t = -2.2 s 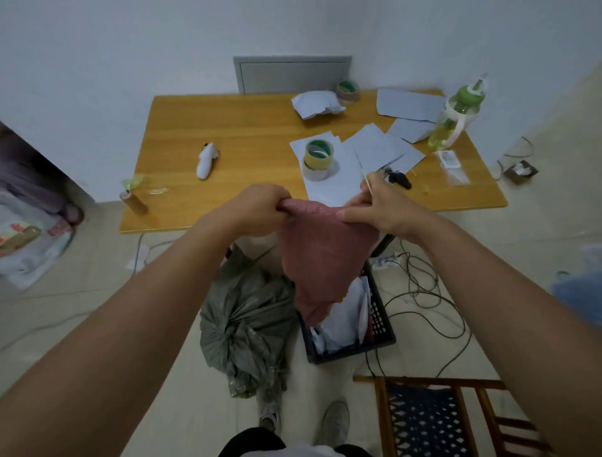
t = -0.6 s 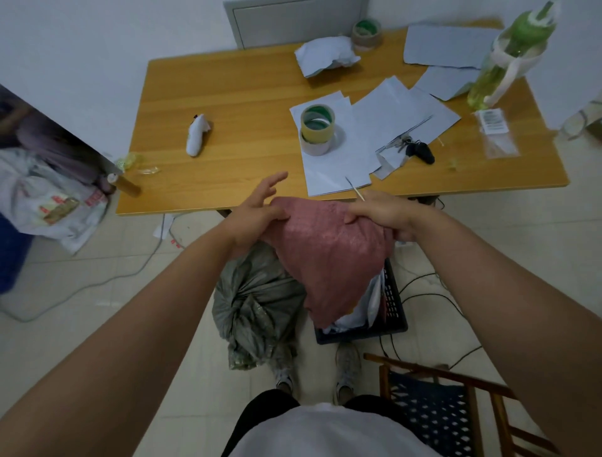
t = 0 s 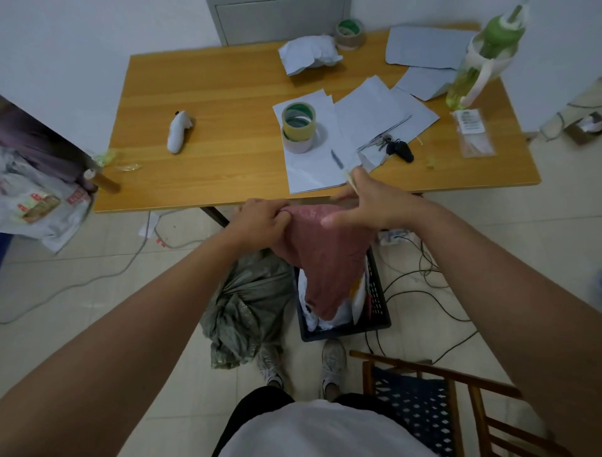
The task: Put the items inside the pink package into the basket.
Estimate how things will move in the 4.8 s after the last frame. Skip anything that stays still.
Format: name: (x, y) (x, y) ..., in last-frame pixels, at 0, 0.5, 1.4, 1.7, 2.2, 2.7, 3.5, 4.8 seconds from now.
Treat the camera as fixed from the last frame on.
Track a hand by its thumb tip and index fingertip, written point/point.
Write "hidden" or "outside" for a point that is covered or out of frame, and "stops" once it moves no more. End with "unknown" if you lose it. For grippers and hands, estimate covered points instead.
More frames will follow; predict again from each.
pink woven package: (325, 253) (341, 265) (330, 274) (340, 279) (308, 288) (324, 286) (300, 299) (233, 328)
small white-handled knife: (348, 176) (358, 195) (352, 195) (356, 205) (325, 208) (335, 213) (310, 217) (278, 256)
left hand: (288, 210)/(297, 219) (310, 267)/(318, 204) (298, 257)/(315, 186) (311, 257)/(315, 210) (288, 247)/(291, 244) (294, 269)/(308, 214) (286, 265)/(296, 247) (242, 308)/(262, 281)
right hand: (321, 218)/(340, 185) (348, 224)/(340, 224) (328, 228)/(332, 210) (338, 228)/(339, 232) (325, 256)/(334, 220) (336, 242)/(334, 244) (309, 270)/(319, 230) (258, 311)/(284, 272)

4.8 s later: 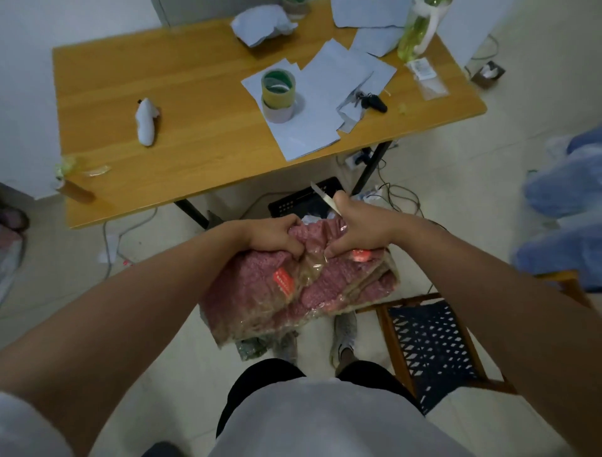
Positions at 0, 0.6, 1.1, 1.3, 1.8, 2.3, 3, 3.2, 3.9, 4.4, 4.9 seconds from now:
pink woven package: (299, 281) (400, 283) (506, 294) (531, 322) (548, 363) outside outside outside outside outside (579, 446)
small white-handled knife: (327, 199) (520, 273) outside outside outside outside outside outside outside outside outside
left hand: (304, 259)/(306, 235) (422, 293)/(430, 255) outside/(596, 296) outside outside outside outside outside outside outside outside
right hand: (323, 254)/(334, 214) (478, 289)/(476, 280) outside outside outside outside outside outside outside outside outside

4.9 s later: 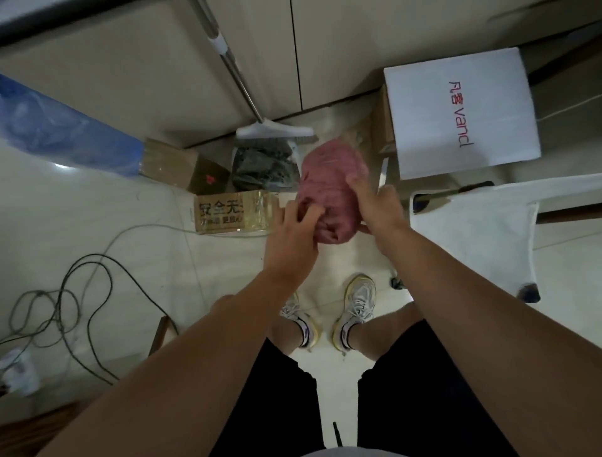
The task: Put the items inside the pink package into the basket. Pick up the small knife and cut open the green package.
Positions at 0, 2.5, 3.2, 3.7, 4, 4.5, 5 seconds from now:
pink woven package: (332, 190) (338, 183) (341, 181) (341, 181) (341, 181) (341, 181) hidden
small white-handled knife: (383, 176) (350, 196) (233, 223) outside hidden hidden hidden
left hand: (312, 232)/(318, 211) (320, 203)/(326, 204) (153, 298)/(172, 300) outside unknown
right hand: (347, 174)/(363, 190) (340, 195)/(342, 205) (233, 239)/(233, 258) outside unknown

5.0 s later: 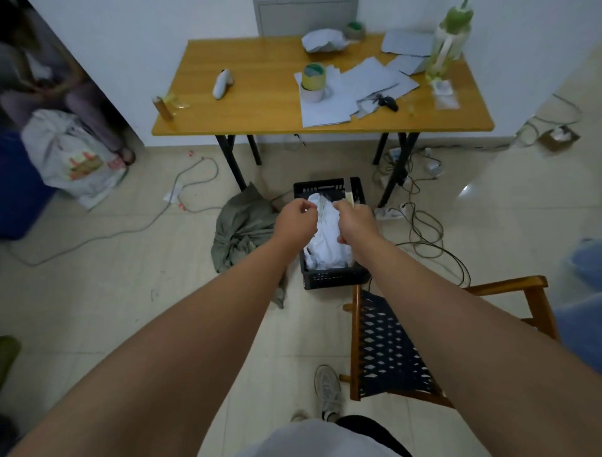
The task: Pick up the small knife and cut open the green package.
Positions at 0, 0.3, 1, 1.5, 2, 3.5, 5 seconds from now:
small white-handled knife: (349, 195) (365, 146) (290, 117) (222, 141) (241, 192) (264, 241) (261, 239)
left hand: (310, 213)/(318, 211) (321, 159)/(328, 158) (253, 134)/(259, 133) (191, 162)/(196, 166) (220, 217)/(227, 220) (250, 256)/(237, 250) (255, 267)/(240, 255)
right hand: (340, 204)/(335, 212) (352, 153)/(351, 162) (281, 126)/(279, 135) (216, 149)/(216, 155) (239, 199)/(242, 203) (260, 247)/(265, 248) (260, 248)/(262, 246)

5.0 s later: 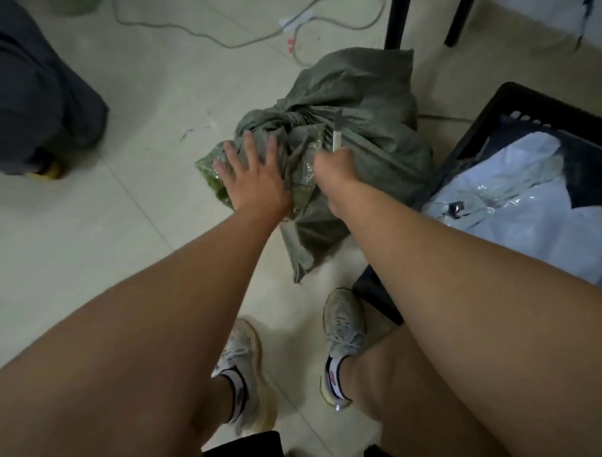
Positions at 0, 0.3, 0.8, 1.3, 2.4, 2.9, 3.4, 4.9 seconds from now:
small white-handled knife: (337, 138) (291, 151) (273, 259) (270, 264) (237, 252) (240, 262) (236, 267) (227, 270)
green woven sack: (329, 141) (295, 155) hidden (62, 397) (88, 338) (125, 288) (127, 280) (158, 281)
left hand: (282, 186)/(270, 137) (254, 214)/(242, 174) (231, 344)/(235, 345) (240, 260)/(236, 269) (244, 269)/(254, 279) (245, 272)/(257, 272) (239, 274)/(244, 267) (211, 257)/(226, 265)
right hand: (318, 155)/(328, 155) (263, 166)/(277, 170) (233, 273)/(270, 272) (239, 297)/(256, 284) (233, 255)/(258, 268) (239, 256)/(260, 271) (233, 261)/(254, 270) (230, 267)/(239, 281)

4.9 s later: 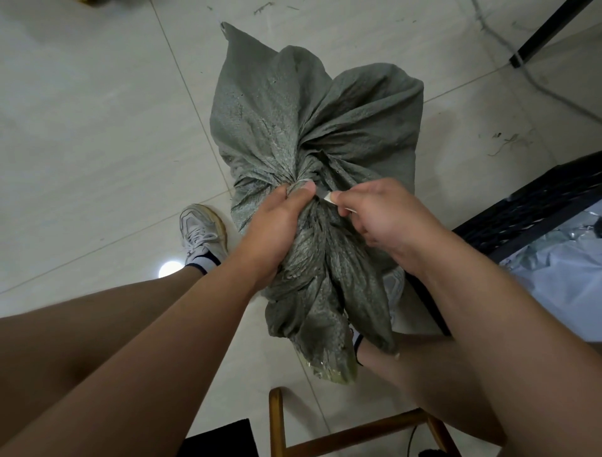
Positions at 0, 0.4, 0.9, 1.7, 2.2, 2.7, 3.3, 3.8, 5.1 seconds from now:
small white-handled knife: (327, 196) (330, 190) (334, 187) (323, 194) (325, 198) (322, 204) (329, 218) (316, 205) (320, 200)
left hand: (324, 172)/(314, 188) (304, 183)/(322, 190) (304, 182)/(319, 193) (306, 193)/(315, 196) (301, 190)/(308, 204) (316, 198)/(325, 207) (310, 194)/(314, 210) (315, 202)/(302, 213) (320, 198)/(316, 222)
right hand: (329, 193)/(342, 216) (337, 183)/(352, 212) (342, 181)/(361, 211) (329, 184)/(348, 213) (333, 188)/(342, 217) (327, 195)/(335, 227) (323, 209)/(332, 236) (324, 211)/(321, 242) (330, 202)/(332, 238)

